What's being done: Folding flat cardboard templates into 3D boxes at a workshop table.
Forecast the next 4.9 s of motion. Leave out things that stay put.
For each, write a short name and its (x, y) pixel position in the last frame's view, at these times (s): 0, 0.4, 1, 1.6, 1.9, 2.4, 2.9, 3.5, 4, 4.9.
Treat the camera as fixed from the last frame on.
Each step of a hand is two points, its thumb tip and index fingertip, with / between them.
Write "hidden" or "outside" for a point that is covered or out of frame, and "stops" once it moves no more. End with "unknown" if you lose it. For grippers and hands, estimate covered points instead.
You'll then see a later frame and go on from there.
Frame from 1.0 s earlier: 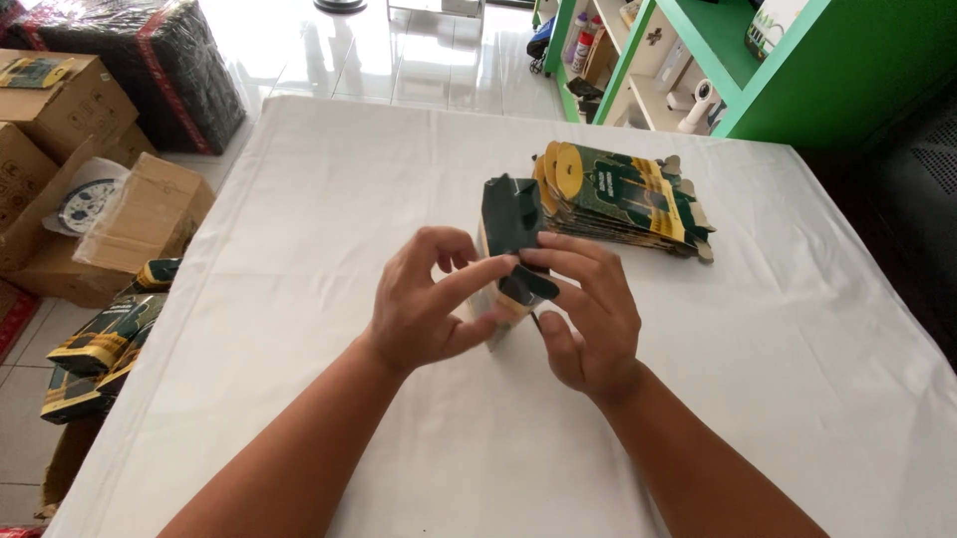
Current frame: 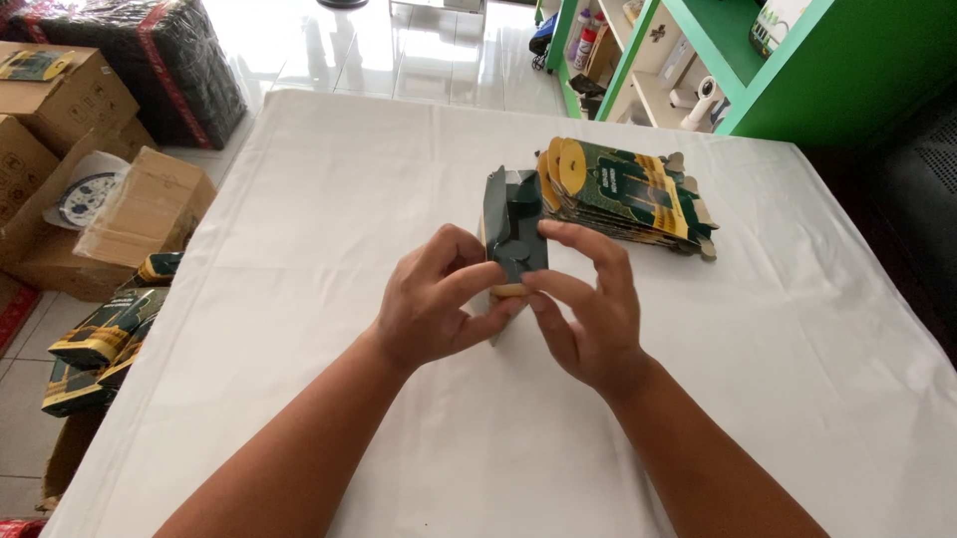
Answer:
dark green and yellow cardboard box: (513, 242) (522, 220) (534, 246) (539, 262) (540, 262) (521, 248) (516, 254) (493, 240) (515, 221) (521, 267)
left hand: (519, 296)/(507, 275) (505, 263)/(484, 224) (504, 271)/(507, 253) (511, 288)/(484, 284) (514, 286)/(486, 286) (491, 274)/(513, 231) (525, 283)/(528, 259) (504, 260)/(497, 253) (485, 243)/(469, 209) (541, 357)/(516, 248)
right hand: (535, 291)/(529, 284) (515, 351)/(509, 283) (516, 272)/(539, 242) (538, 269)/(545, 284) (533, 274)/(547, 285) (567, 263)/(545, 227) (537, 263)/(539, 246) (527, 269)/(533, 235) (556, 249)/(573, 213) (546, 286)/(548, 205)

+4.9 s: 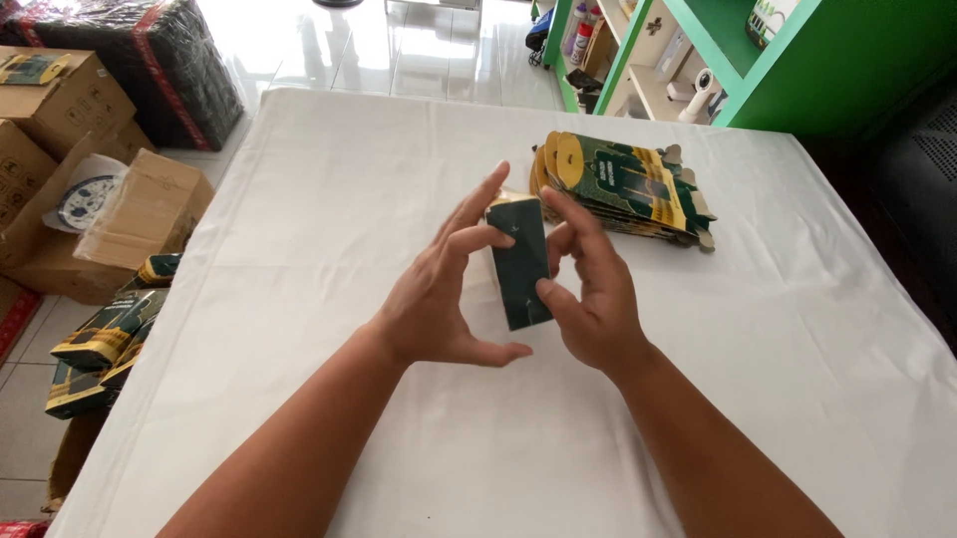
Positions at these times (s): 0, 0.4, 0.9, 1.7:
dark green and yellow cardboard box: (520, 262) (528, 292) (523, 282) (521, 234)
left hand: (541, 351)/(515, 243) (540, 354)/(528, 285) (532, 332)/(513, 265) (540, 317)/(503, 219)
right hand: (545, 280)/(546, 199) (557, 265)/(559, 237) (520, 284)/(550, 222) (511, 278)/(573, 194)

